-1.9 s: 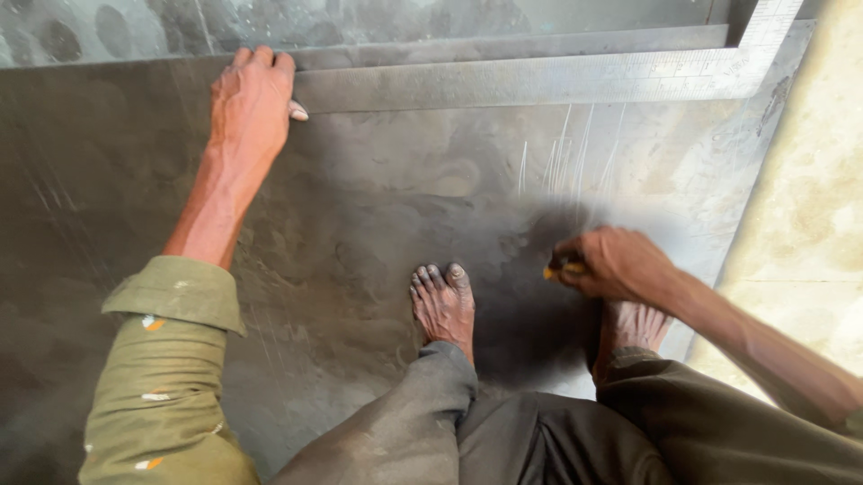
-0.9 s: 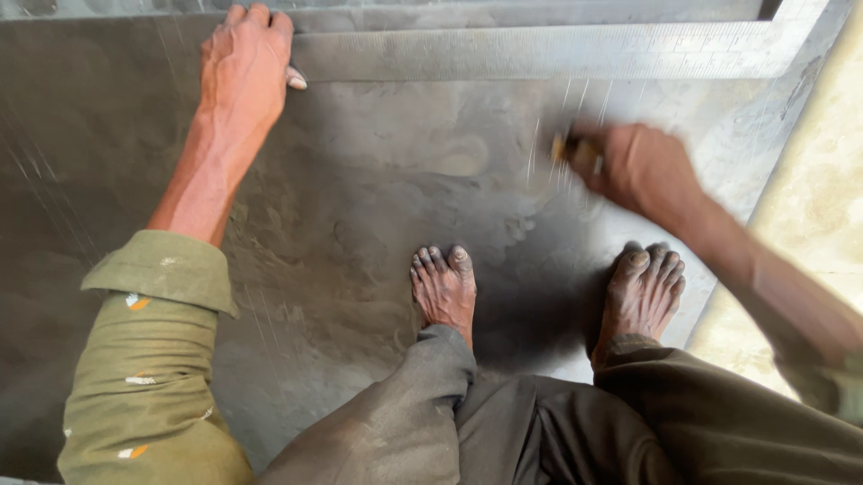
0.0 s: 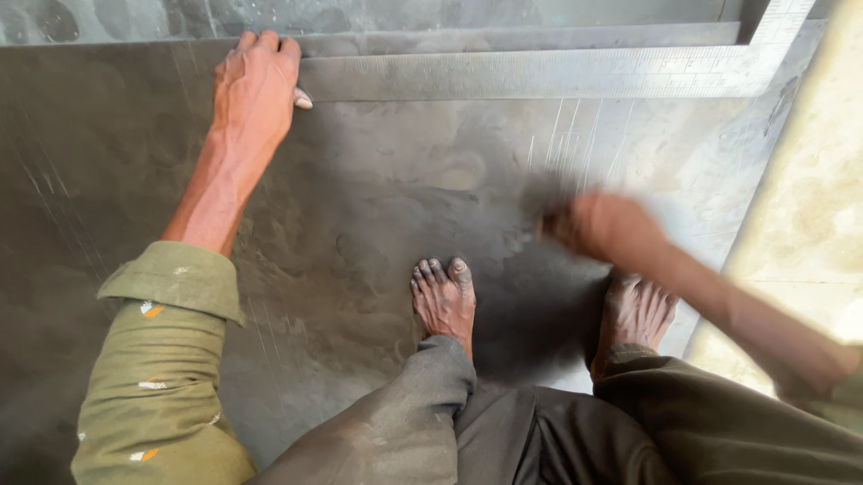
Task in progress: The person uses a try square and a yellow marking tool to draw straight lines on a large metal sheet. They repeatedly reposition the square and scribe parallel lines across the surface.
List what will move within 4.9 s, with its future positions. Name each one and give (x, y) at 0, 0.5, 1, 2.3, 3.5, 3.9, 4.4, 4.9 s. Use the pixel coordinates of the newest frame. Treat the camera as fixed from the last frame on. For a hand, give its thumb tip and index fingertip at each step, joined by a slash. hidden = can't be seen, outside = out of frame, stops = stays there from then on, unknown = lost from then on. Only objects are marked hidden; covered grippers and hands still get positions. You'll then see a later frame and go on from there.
steel L-shaped try square: (564, 74) (566, 71) (563, 73) (551, 77) (564, 67) (560, 71) (579, 53) (596, 63)
yellow marking tool: (553, 224) (569, 117) (557, 127) (558, 118) (516, 257) (553, 116) (529, 276) (514, 271)
left hand: (302, 92)/(286, 57) (304, 91)/(287, 55) (307, 88)/(289, 57) (305, 91)/(291, 55) (302, 81)/(289, 54) (305, 85)/(292, 54) (301, 82)/(287, 47) (325, 102)/(305, 68)
right hand: (544, 200)/(558, 181) (565, 131)/(578, 113) (551, 150)/(559, 145) (566, 132)/(566, 114) (515, 209)/(509, 196) (553, 128)/(563, 112) (540, 253)/(541, 241) (508, 287)/(505, 265)

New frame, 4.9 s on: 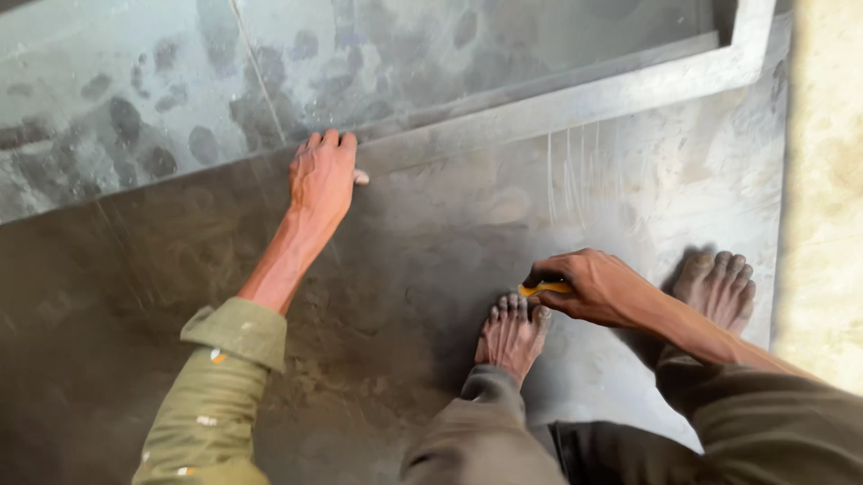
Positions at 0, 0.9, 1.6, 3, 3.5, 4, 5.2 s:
steel L-shaped try square: (580, 105) (559, 99) (560, 98) (561, 99) (562, 98) (567, 91) (455, 112)
yellow marking tool: (542, 287) (558, 136) (548, 138) (537, 233) (545, 137) (756, 32) (586, 44)
left hand: (365, 171)/(348, 148) (361, 158)/(343, 137) (358, 157)/(343, 134) (359, 151)/(347, 128) (360, 153)/(348, 131) (367, 159)/(352, 138) (304, 160)/(291, 131)
right hand: (539, 301)/(534, 283) (547, 141)/(559, 129) (546, 147)/(548, 133) (526, 207)/(527, 199) (539, 146)/(543, 137) (673, 92)/(693, 88) (583, 86)/(596, 49)

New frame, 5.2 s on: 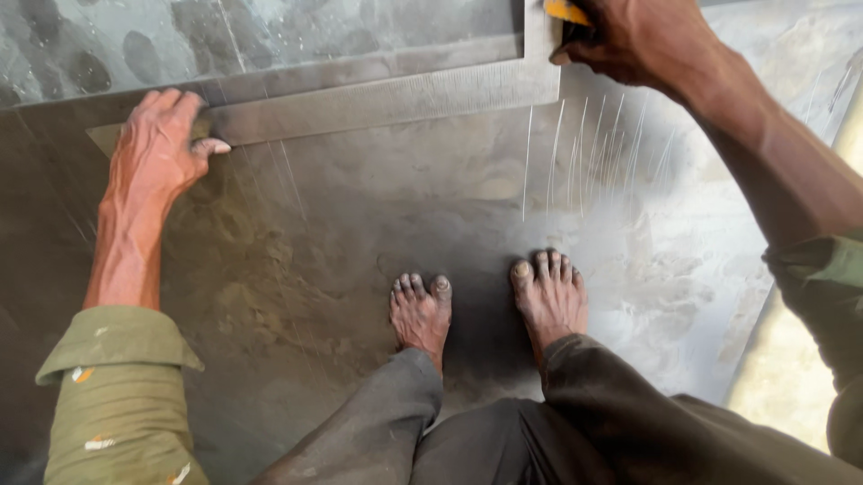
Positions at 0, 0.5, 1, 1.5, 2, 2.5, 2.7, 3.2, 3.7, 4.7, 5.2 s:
steel L-shaped try square: (398, 98) (408, 106) (407, 106) (398, 109) (398, 106) (415, 105) (422, 98) stops
yellow marking tool: (566, 11) (586, 27) (585, 32) (580, 39) (576, 42) (534, 90) (504, 137) (507, 126) (516, 131) (491, 130) (488, 131)
left hand: (221, 154)/(200, 120) (219, 150)/(209, 113) (220, 150)/(204, 116) (218, 151)/(197, 115) (221, 148)/(198, 116) (240, 143)/(215, 113) (245, 140)/(220, 109) (246, 139)/(221, 110) (248, 134)/(225, 102) stops
right hand: (561, 67)/(579, 18) (588, 63)/(593, 29) (572, 64)/(591, 25) (584, 75)/(576, 48) (570, 67)/(579, 47) (533, 122)/(542, 85) (494, 147)/(500, 127) (494, 149)/(504, 142) (516, 148)/(523, 127) (489, 146)/(495, 130) (489, 142)/(496, 126)

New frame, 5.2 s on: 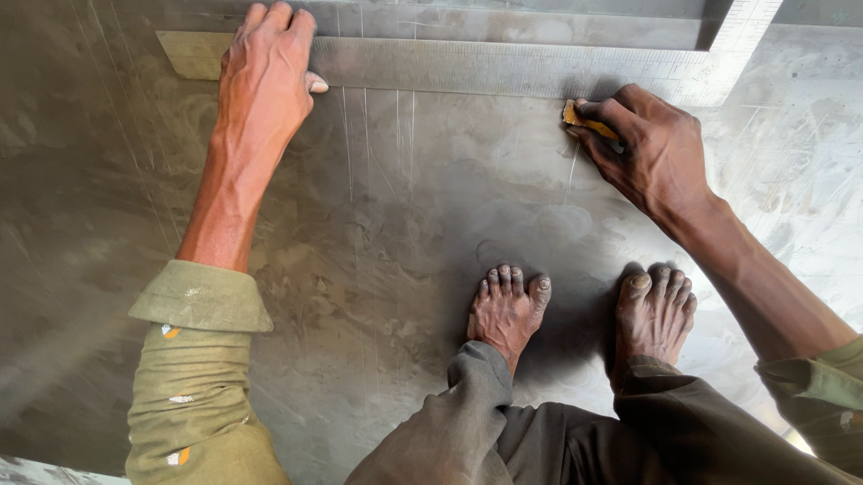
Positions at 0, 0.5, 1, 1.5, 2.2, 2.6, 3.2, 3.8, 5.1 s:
steel L-shaped try square: (519, 70) (523, 70) (522, 71) (522, 67) (519, 71) (526, 70) (525, 73) (417, 110) (440, 42)
yellow marking tool: (589, 123) (581, 151) (559, 202) (581, 122) (529, 217) (585, 120) (538, 237) hidden outside
left hand: (320, 79)/(300, 36) (318, 82)/(303, 38) (319, 81)/(305, 38) (324, 83)/(308, 38) (324, 82)/(309, 37) (327, 81)/(315, 39) (333, 93)/(320, 49) (250, 152)/(230, 123) (236, 37)/(227, 7)
right hand: (588, 135)/(599, 119) (567, 176)/(574, 147) (553, 190)/(560, 164) (578, 134)/(584, 117) (533, 214)/(544, 203) (581, 137)/(594, 121) (541, 244)/(552, 236) (618, 81)/(641, 13) (640, 22)/outside

